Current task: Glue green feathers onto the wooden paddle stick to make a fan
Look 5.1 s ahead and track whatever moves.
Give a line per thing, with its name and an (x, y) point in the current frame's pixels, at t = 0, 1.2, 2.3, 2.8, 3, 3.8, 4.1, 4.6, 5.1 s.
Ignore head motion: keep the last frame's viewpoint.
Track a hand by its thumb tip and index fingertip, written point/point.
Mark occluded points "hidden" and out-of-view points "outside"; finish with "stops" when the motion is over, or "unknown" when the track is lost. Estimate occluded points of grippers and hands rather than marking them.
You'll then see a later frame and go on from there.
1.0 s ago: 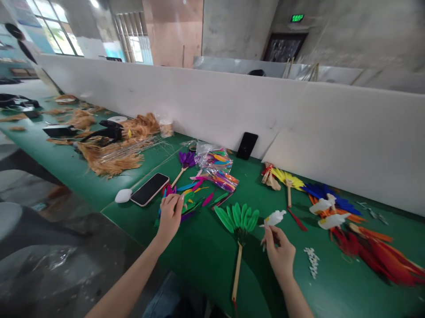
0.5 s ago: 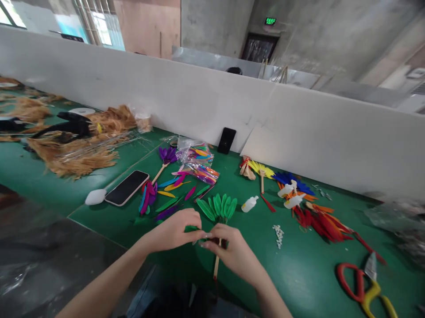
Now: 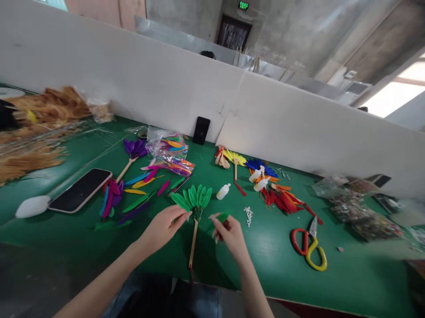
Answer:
single green feather: (221, 217) (215, 200) (170, 191) (187, 193) (188, 193) (185, 197) (185, 197) (188, 196) hidden
left hand: (189, 218)/(189, 224) (198, 243)/(206, 219) (185, 193)/(182, 201) (197, 199)/(190, 197) (198, 201)/(191, 197) (184, 185)/(179, 188) (185, 188)/(179, 191) (190, 185)/(185, 188) (195, 190)/(188, 191)
right hand: (211, 218)/(209, 221) (208, 201)/(214, 198) (216, 210)/(213, 201) (187, 237)/(203, 206) (187, 236)/(198, 208) unknown

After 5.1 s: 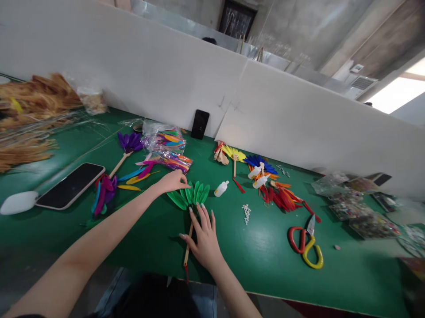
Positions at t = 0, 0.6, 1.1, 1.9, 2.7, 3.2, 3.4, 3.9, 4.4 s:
left hand: (192, 187)/(185, 188) (192, 186)/(184, 189) (192, 185)/(184, 188) (193, 182)/(186, 186) (196, 182)/(192, 185) (185, 180)/(182, 182) (187, 186)/(181, 190) (186, 189)/(178, 192) (182, 181)/(174, 187)

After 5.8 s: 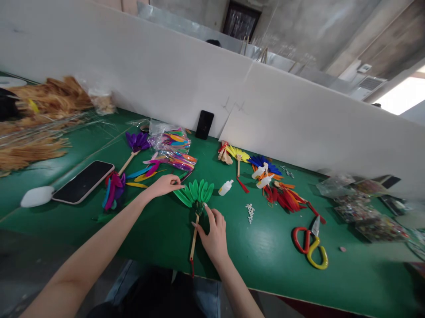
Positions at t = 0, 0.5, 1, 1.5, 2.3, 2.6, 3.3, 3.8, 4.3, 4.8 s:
single green feather: hidden hidden (192, 200) (191, 209) (178, 208) (176, 213) stops
left hand: (185, 186)/(178, 189) (188, 180)/(180, 183) (193, 188)/(186, 191) (196, 194)/(188, 199) (181, 223)/(185, 219) (173, 196)/(170, 197) (178, 192)/(170, 198) (183, 192)/(169, 197) stops
right hand: (198, 223)/(205, 205) (201, 218)/(208, 202) (193, 221)/(198, 209) (193, 222)/(192, 231) (204, 228)/(198, 230) (193, 232)/(201, 210) (189, 231)/(196, 208) (189, 231)/(196, 208) unknown

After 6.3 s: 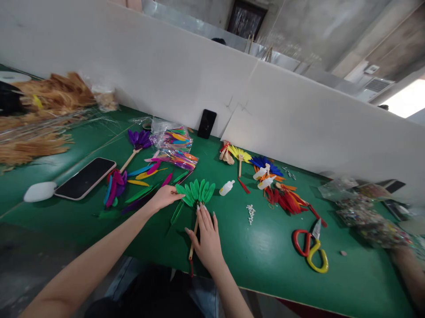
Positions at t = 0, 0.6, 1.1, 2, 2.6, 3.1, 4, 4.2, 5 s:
left hand: (188, 196)/(174, 200) (188, 197)/(174, 200) (188, 195)/(174, 200) (181, 194)/(172, 202) (183, 207)/(185, 205) (184, 188)/(186, 186) (191, 176)/(191, 179) (191, 176)/(191, 180) (199, 180)/(196, 182)
right hand: (188, 231)/(196, 208) (188, 230)/(197, 207) (194, 234)/(200, 212) (201, 231)/(208, 210) (193, 221)/(196, 203) (194, 221)/(197, 203) (197, 219)/(198, 207) (197, 219)/(198, 207) (197, 219)/(203, 200)

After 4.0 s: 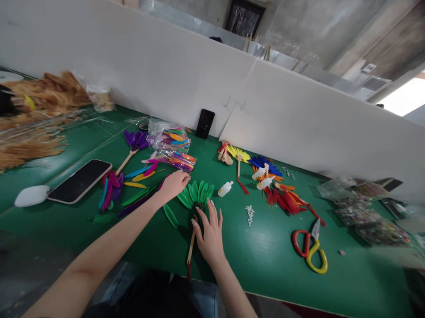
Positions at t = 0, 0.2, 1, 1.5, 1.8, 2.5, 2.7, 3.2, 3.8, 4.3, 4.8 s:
left hand: (189, 177)/(189, 180) (189, 177)/(189, 181) (197, 181)/(194, 183) (202, 180)/(197, 184) (204, 182)/(200, 183) (199, 181)/(197, 183) (203, 180)/(201, 180) (206, 184)/(203, 185) (213, 187)/(209, 186) (210, 185)/(207, 185) (188, 177)/(189, 178)

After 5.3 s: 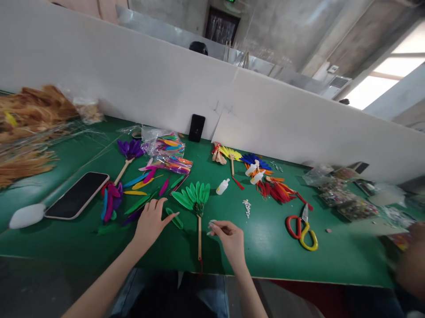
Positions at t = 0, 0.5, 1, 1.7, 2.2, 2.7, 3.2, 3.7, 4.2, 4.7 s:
green feather fan on wooden stick: (199, 208) (198, 207) (197, 206) (199, 206) (201, 198) (198, 193) (193, 193) (197, 197) (201, 197) (206, 199)
left hand: (175, 212)/(168, 203) (173, 214)/(166, 217) (171, 203)/(170, 201) (185, 183)/(182, 186) (175, 184)/(172, 194) (201, 203)/(196, 209) (199, 202)/(194, 210) (202, 202)/(194, 211) (203, 206)/(201, 210) (178, 191)/(179, 197)
right hand: (213, 224)/(212, 224) (203, 226)/(202, 226) (183, 228)/(186, 224) (199, 224)/(201, 235) (199, 216)/(200, 228) (197, 212)/(195, 221) (189, 226)/(194, 230) (185, 230)/(187, 241) (200, 203)/(197, 200) (206, 202)/(202, 204)

